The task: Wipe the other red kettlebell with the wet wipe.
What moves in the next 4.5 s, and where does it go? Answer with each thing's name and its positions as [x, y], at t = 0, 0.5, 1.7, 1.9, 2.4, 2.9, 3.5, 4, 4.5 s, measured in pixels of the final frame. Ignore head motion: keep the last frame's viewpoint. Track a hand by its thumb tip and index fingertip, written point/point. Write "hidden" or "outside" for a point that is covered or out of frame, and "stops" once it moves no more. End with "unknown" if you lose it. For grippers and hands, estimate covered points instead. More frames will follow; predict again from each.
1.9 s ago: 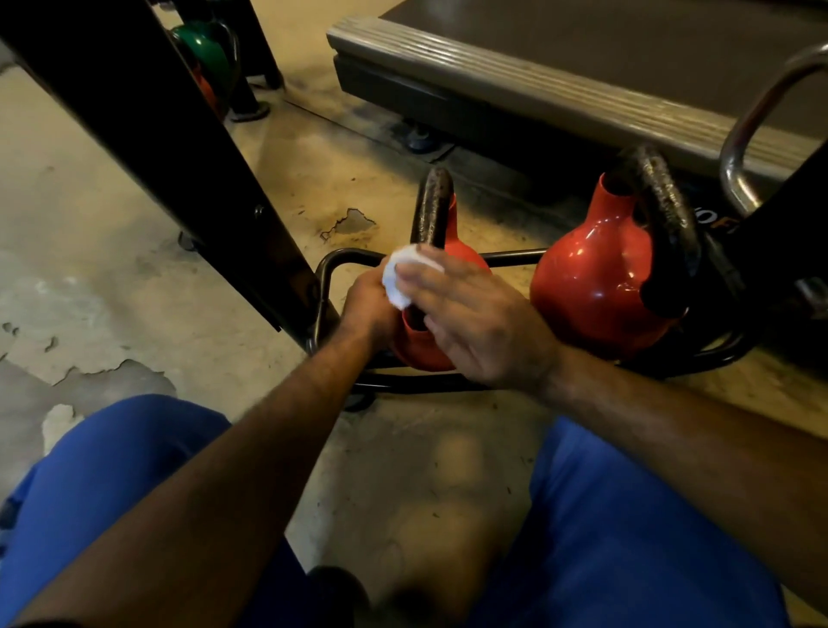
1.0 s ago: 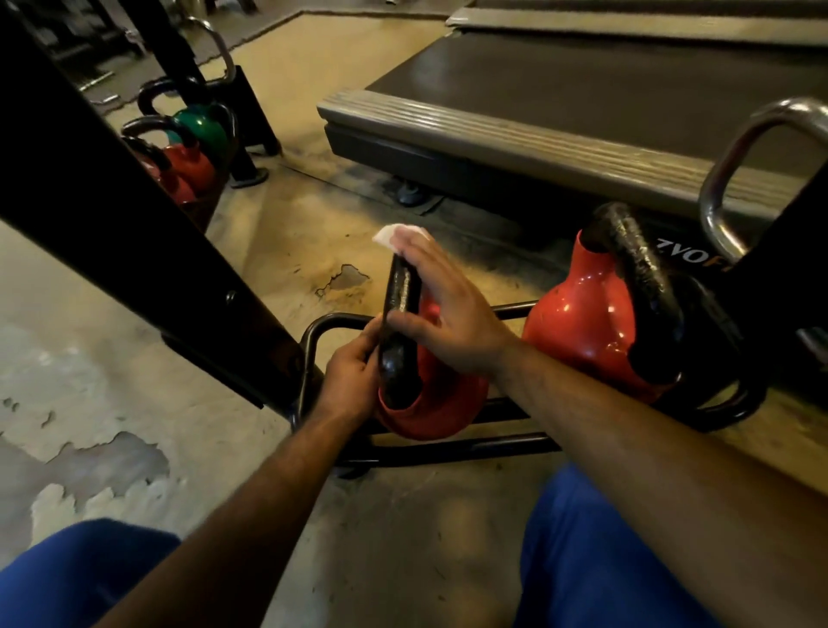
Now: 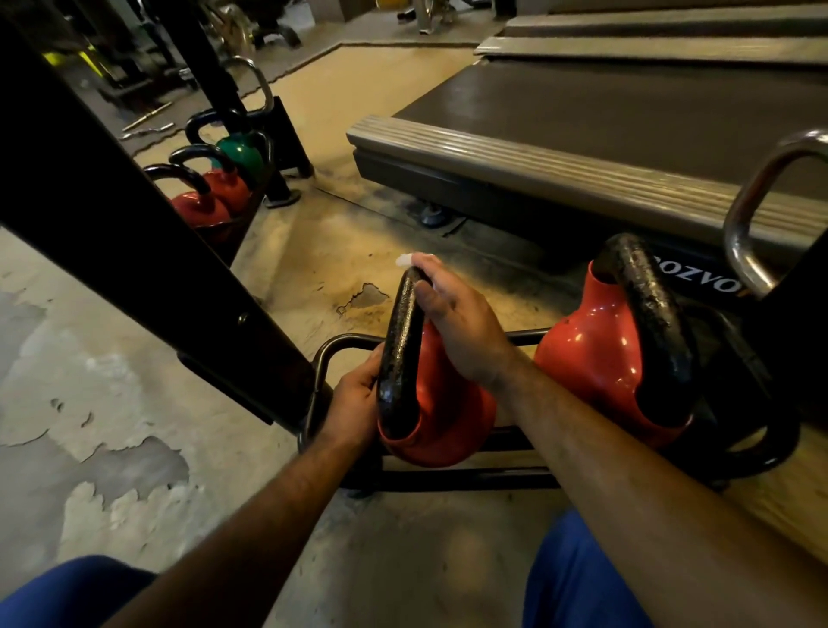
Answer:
white wet wipe: [410, 260] [403, 251] [387, 296] [384, 294] [386, 297] [392, 294] [360, 298] [373, 295] [345, 346]
left hand: [392, 375]/[398, 371] [402, 363]/[403, 336] [395, 360]/[397, 338] [392, 358]/[394, 334] [386, 357]/[396, 336] [392, 359]/[403, 344] [383, 355]/[392, 337] [390, 353]/[400, 338] [390, 355]/[397, 336]
right hand: [414, 278]/[413, 253] [421, 265]/[402, 231] [357, 318]/[400, 304] [351, 322]/[402, 299] [353, 345]/[411, 296] [364, 331]/[423, 301] [365, 336]/[366, 331] [365, 332]/[381, 322] [349, 421]/[364, 403]

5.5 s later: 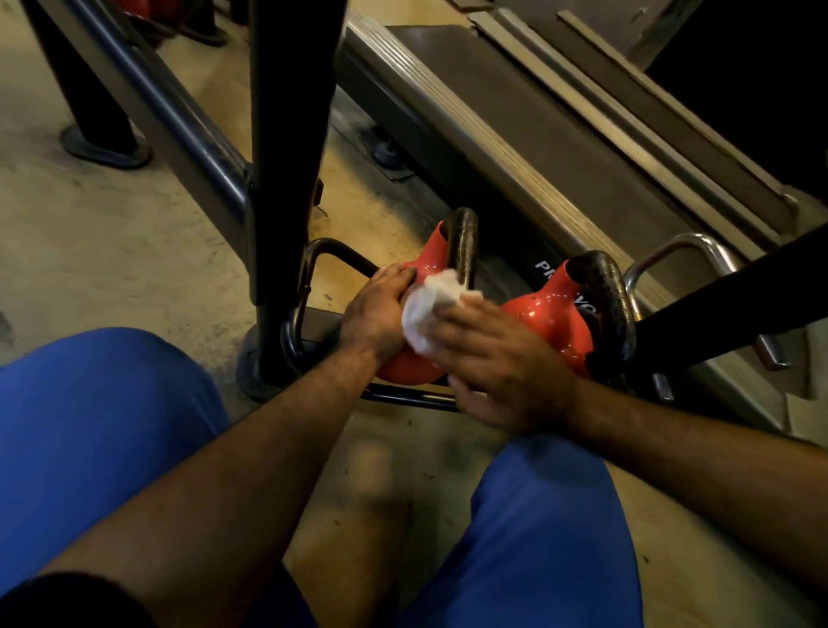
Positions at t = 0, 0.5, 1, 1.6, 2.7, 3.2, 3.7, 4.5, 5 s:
white wet wipe: [431, 308] [451, 279] [445, 283] [474, 224] [491, 283] [480, 305] [477, 299] [475, 289] [488, 277]
right hand: [450, 367]/[427, 337] [463, 337]/[438, 303] [469, 344]/[433, 307] [481, 268]/[456, 240] [493, 292]/[487, 268] [487, 299]/[478, 284] [481, 301]/[474, 292] [488, 253]/[442, 268] [544, 239]/[458, 252]

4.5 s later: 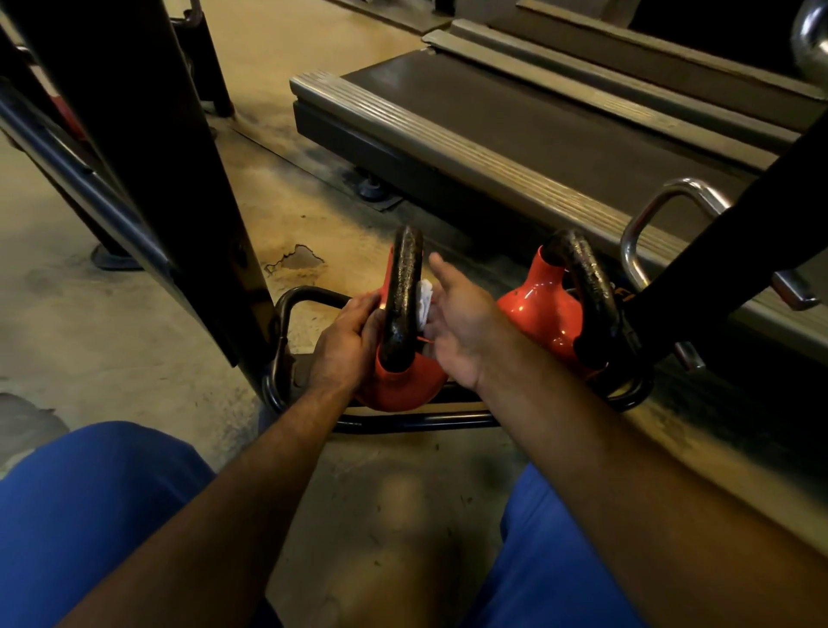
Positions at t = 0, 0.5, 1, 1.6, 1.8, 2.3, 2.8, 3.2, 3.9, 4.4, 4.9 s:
white wet wipe: [424, 303] [426, 289] [426, 297] [423, 235] [424, 245] [421, 307] [418, 326] [384, 292] [386, 292] [381, 318] [388, 299]
right hand: [426, 264]/[388, 290] [461, 238]/[398, 272] [472, 241]/[398, 274] [442, 196]/[403, 228] [433, 202]/[409, 238] [412, 303]/[388, 295] [450, 247]/[369, 320] [455, 225]/[369, 293] [420, 237]/[375, 300] [417, 261]/[368, 302] [436, 227]/[373, 295]

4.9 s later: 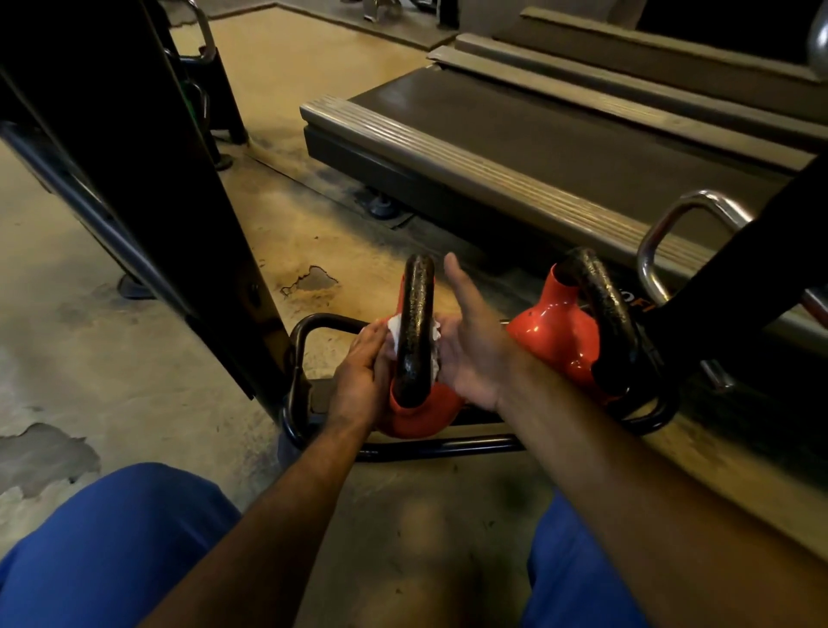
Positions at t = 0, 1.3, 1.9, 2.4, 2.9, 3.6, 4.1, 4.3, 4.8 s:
white wet wipe: [399, 334] [439, 369] [544, 403] [638, 306] [616, 297] [600, 324] [608, 343] [601, 331] [609, 337]
left hand: [393, 334]/[392, 316] [384, 350]/[383, 337] [489, 431]/[492, 430] [557, 332]/[554, 315] [562, 329]/[544, 306] stops
right hand: [444, 262]/[384, 328] [424, 378]/[407, 361] [532, 392]/[529, 386] [652, 316]/[625, 290] [631, 321]/[609, 292] [614, 354]/[592, 332] [610, 395]/[594, 383] [604, 354]/[594, 343] [610, 403]/[588, 370]

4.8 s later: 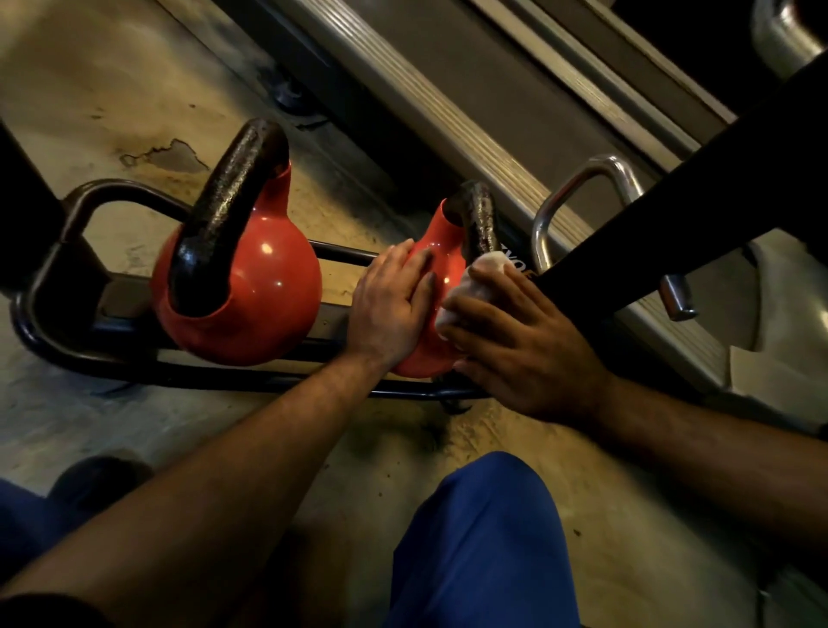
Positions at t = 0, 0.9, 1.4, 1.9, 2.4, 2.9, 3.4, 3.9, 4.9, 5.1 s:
white wet wipe: [474, 285] [465, 243] [444, 224] [452, 221] [468, 198] [488, 175] [491, 182] [496, 186] [488, 273] [485, 279]
left hand: [427, 274]/[422, 247] [430, 273]/[426, 250] [429, 272]/[425, 248] [430, 274]/[427, 250] [427, 272]/[426, 251] [434, 273]/[427, 244] [411, 279]/[421, 248] [408, 280]/[418, 243] [415, 275]/[420, 259] [422, 279]/[428, 266]
right hand: [454, 357]/[443, 318] [450, 269]/[444, 240] [431, 206]/[441, 223] [456, 213]/[450, 233] [487, 203]/[447, 189] [490, 203]/[473, 170] [504, 203]/[484, 175] [510, 207]/[479, 174] [491, 310]/[463, 284] [482, 324]/[466, 284]

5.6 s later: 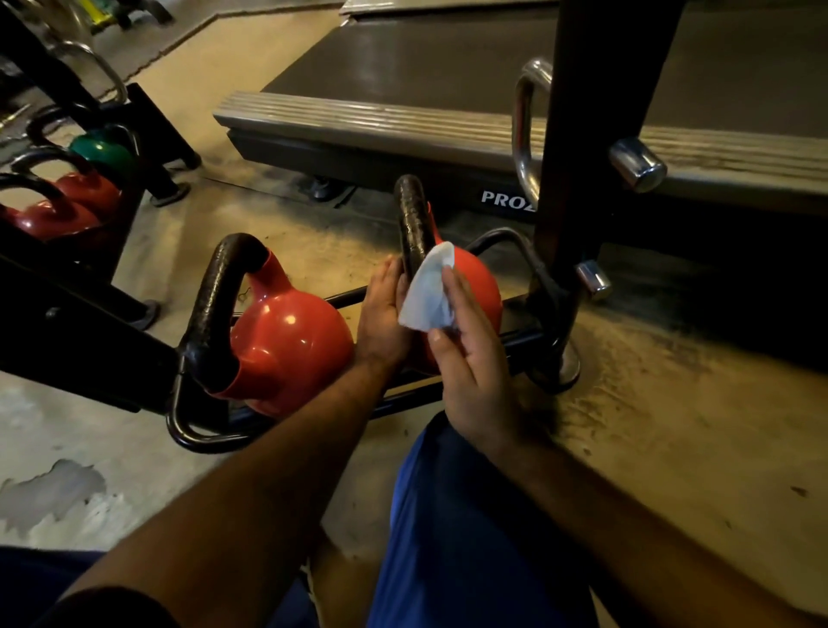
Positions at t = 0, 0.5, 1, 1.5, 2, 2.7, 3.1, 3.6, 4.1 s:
white wet wipe: [428, 291] [452, 293] [452, 291] [440, 270] [437, 255] [392, 239] [394, 226] [400, 266] [391, 251]
left hand: [426, 285]/[411, 261] [407, 269]/[411, 257] [401, 276]/[400, 255] stops
right hand: [429, 327]/[440, 267] [443, 285]/[422, 284] [450, 272]/[428, 292] [435, 190]/[396, 271] [440, 123]/[401, 251] [423, 129]/[398, 232] [382, 109]/[419, 191] [422, 194]/[400, 254] [421, 165]/[371, 247]

